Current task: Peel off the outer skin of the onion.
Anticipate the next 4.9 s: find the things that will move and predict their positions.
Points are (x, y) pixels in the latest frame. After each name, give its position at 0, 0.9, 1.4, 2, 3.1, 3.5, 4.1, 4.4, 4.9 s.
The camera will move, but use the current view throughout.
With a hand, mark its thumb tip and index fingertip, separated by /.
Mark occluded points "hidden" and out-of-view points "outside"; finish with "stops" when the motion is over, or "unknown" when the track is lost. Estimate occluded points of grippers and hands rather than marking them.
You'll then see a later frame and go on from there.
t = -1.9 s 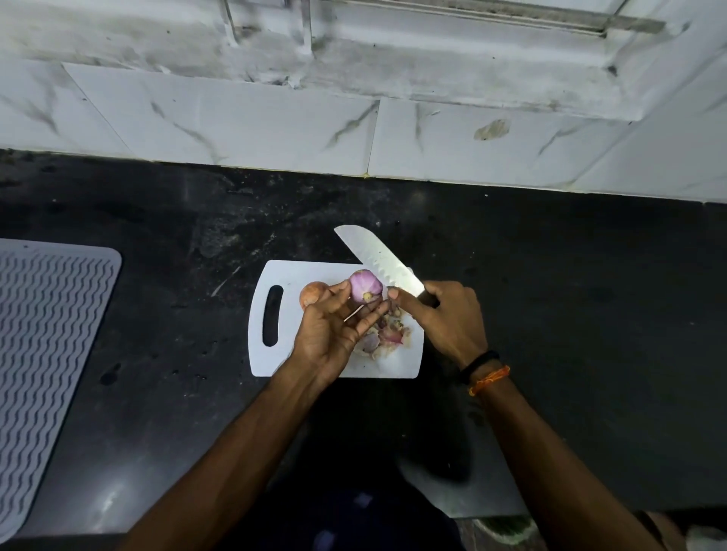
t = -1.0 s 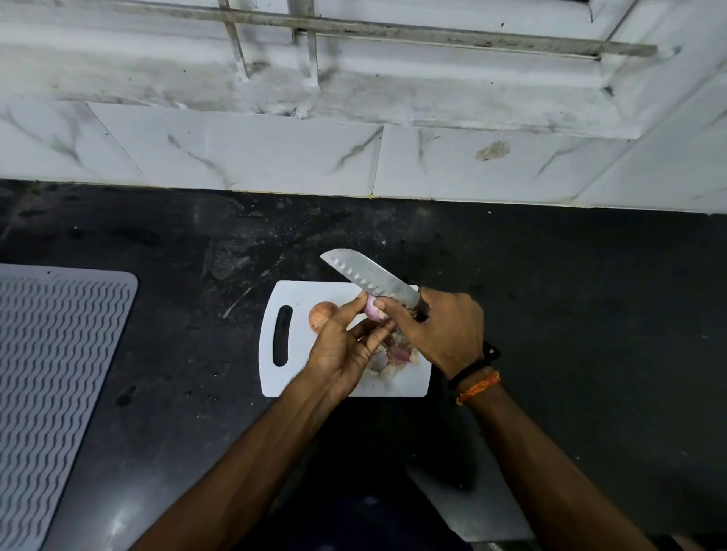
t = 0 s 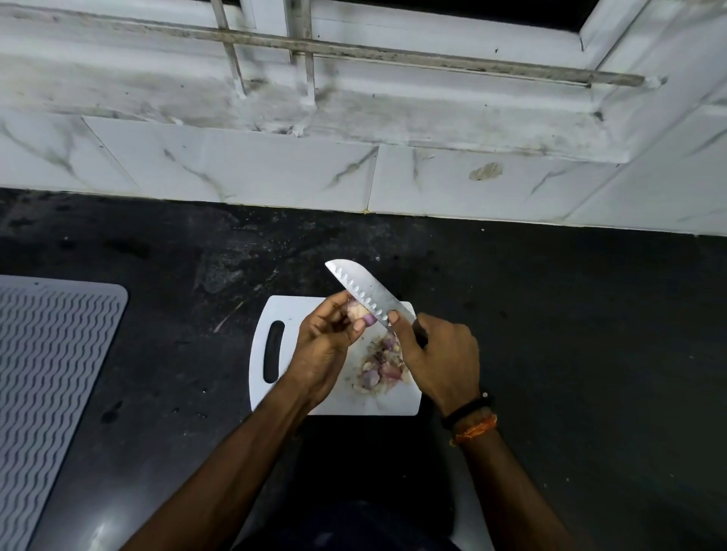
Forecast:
small purple onion: (360, 312) (361, 322) (359, 327) (361, 324) (365, 329) (361, 325) stops
left hand: (366, 323)/(364, 291) (367, 329)/(367, 301) (364, 336)/(367, 304) (356, 330)/(363, 308) (364, 338)/(368, 321) (370, 342)/(352, 315) (366, 325)/(362, 305) (366, 326)/(370, 306) (363, 331)/(362, 306)
right hand: (395, 314)/(418, 351) (387, 318)/(412, 359) (382, 320)/(405, 361) (392, 318)/(404, 356) (377, 324)/(395, 359) (384, 317)/(386, 362) (388, 320)/(403, 344) (387, 315)/(400, 342) (375, 319)/(398, 347)

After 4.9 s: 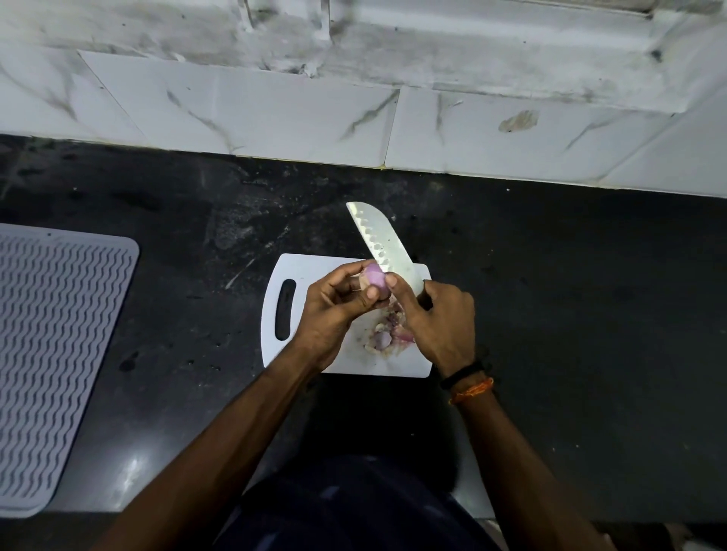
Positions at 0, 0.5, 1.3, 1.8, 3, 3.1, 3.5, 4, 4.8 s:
left hand: (376, 290)/(376, 265) (383, 296)/(368, 263) (385, 297)/(375, 272) (386, 299)/(366, 274) (386, 299)/(367, 267) (384, 299)/(366, 270) (383, 303)/(367, 268) stops
right hand: (389, 279)/(413, 308) (405, 281)/(429, 312) (388, 280)/(414, 314) (386, 281)/(418, 319) (399, 273)/(430, 310) (395, 279)/(426, 315) (399, 275)/(424, 311) (403, 271)/(422, 308) (403, 273)/(416, 307)

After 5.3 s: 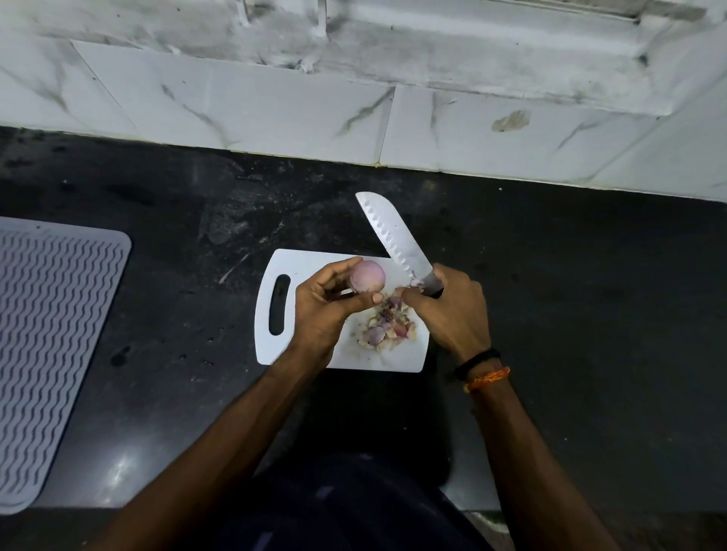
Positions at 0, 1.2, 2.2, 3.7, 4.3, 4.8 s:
kitchen knife with black handle: (401, 243) (389, 248) (377, 258) (380, 254) (380, 263) (383, 254)
left hand: (377, 300)/(362, 265) (376, 300)/(359, 270) (374, 289)/(365, 271) (369, 284)/(368, 281) (360, 272)/(375, 284) (364, 270)/(383, 284)
right hand: (399, 286)/(412, 285) (395, 268)/(413, 301) (389, 277)/(415, 309) (387, 278)/(418, 313) (383, 287)/(405, 320) (393, 275)/(419, 312)

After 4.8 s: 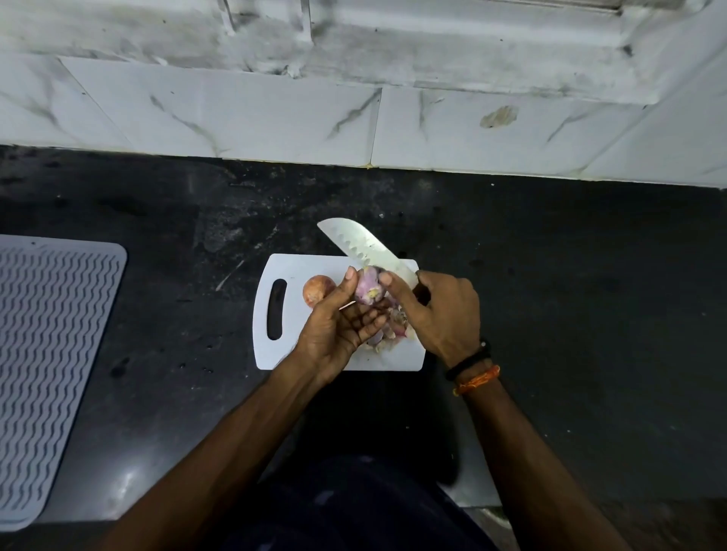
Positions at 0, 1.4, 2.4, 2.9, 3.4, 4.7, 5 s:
small purple onion: (369, 285) (360, 281) (364, 276) (368, 283) (360, 281) (358, 274) (367, 276)
kitchen knife with black handle: (376, 253) (370, 253) (380, 247) (375, 251) (376, 253) (403, 243) (390, 250)
left hand: (358, 271)/(378, 284) (352, 280)/(370, 278) (360, 280)/(373, 274) (363, 287)/(377, 284) (365, 288)/(368, 283) (368, 297)/(349, 259) (373, 290)/(362, 261)
right hand: (386, 275)/(414, 310) (388, 269)/(408, 306) (386, 272)/(401, 306) (389, 271)/(408, 304) (375, 280)/(401, 308) (402, 273)/(414, 297) (391, 281)/(413, 304)

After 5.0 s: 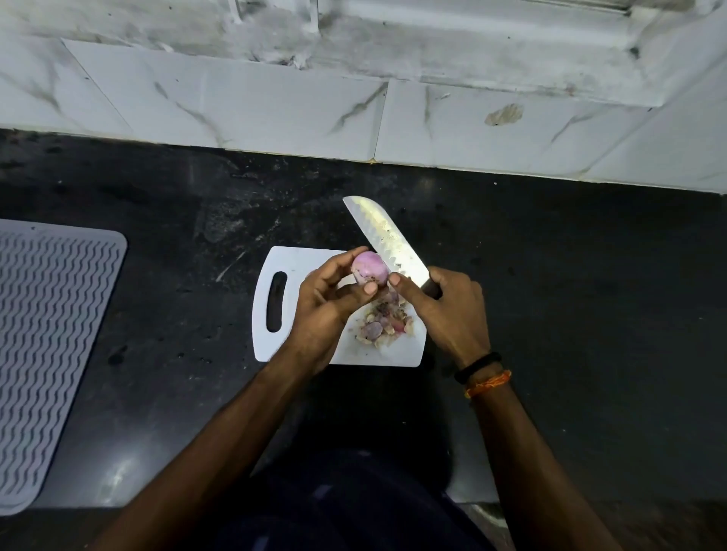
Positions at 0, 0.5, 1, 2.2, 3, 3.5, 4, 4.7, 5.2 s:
kitchen knife with black handle: (392, 244) (389, 241) (385, 244) (392, 236) (378, 239) (378, 250) (374, 248) (386, 242) (395, 242)
left hand: (374, 284)/(364, 255) (363, 281)/(369, 250) (374, 286)/(370, 256) (372, 286)/(365, 259) (364, 286)/(366, 261) (374, 289)/(363, 256) (375, 298)/(371, 264) (366, 281)/(378, 267) (359, 274)/(369, 264)
right hand: (393, 275)/(414, 299) (400, 266)/(406, 282) (401, 269)/(406, 288) (389, 293)/(399, 270) (396, 266)/(405, 292) (397, 279)/(417, 305) (391, 280)/(411, 301) (391, 276)/(407, 309) (393, 282)/(409, 300)

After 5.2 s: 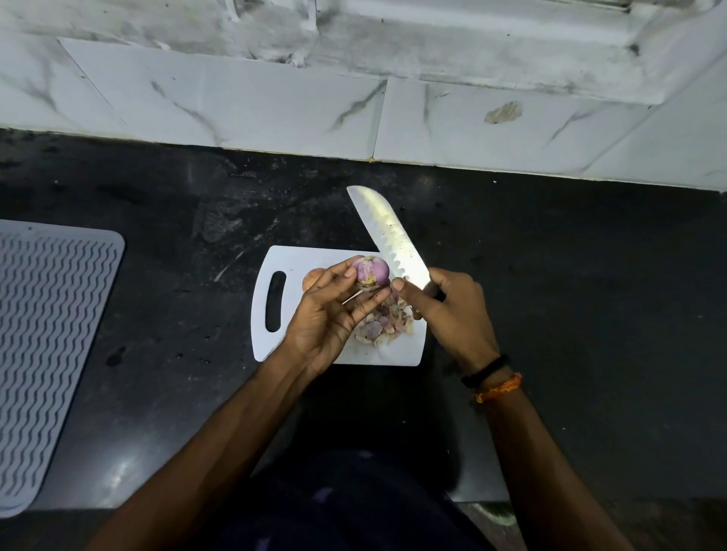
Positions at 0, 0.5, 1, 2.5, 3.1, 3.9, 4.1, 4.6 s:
small purple onion: (371, 273) (367, 274) (367, 278) (358, 275) (362, 271) (365, 280) (365, 286) (369, 279)
kitchen knife with black handle: (394, 241) (384, 244) (381, 248) (370, 251) (380, 240) (374, 242) (369, 256) (379, 245)
left hand: (359, 274)/(369, 263) (363, 289)/(358, 259) (375, 301)/(363, 262) (363, 276)/(361, 263) (369, 293)/(364, 254) (366, 287)/(368, 262) (367, 294)/(369, 277) (369, 283)/(371, 260)
right hand: (393, 281)/(409, 299) (398, 273)/(423, 302) (382, 280)/(410, 306) (394, 270)/(412, 306) (398, 268)/(404, 300) (390, 272)/(411, 304) (378, 284)/(411, 309) (396, 274)/(417, 307)

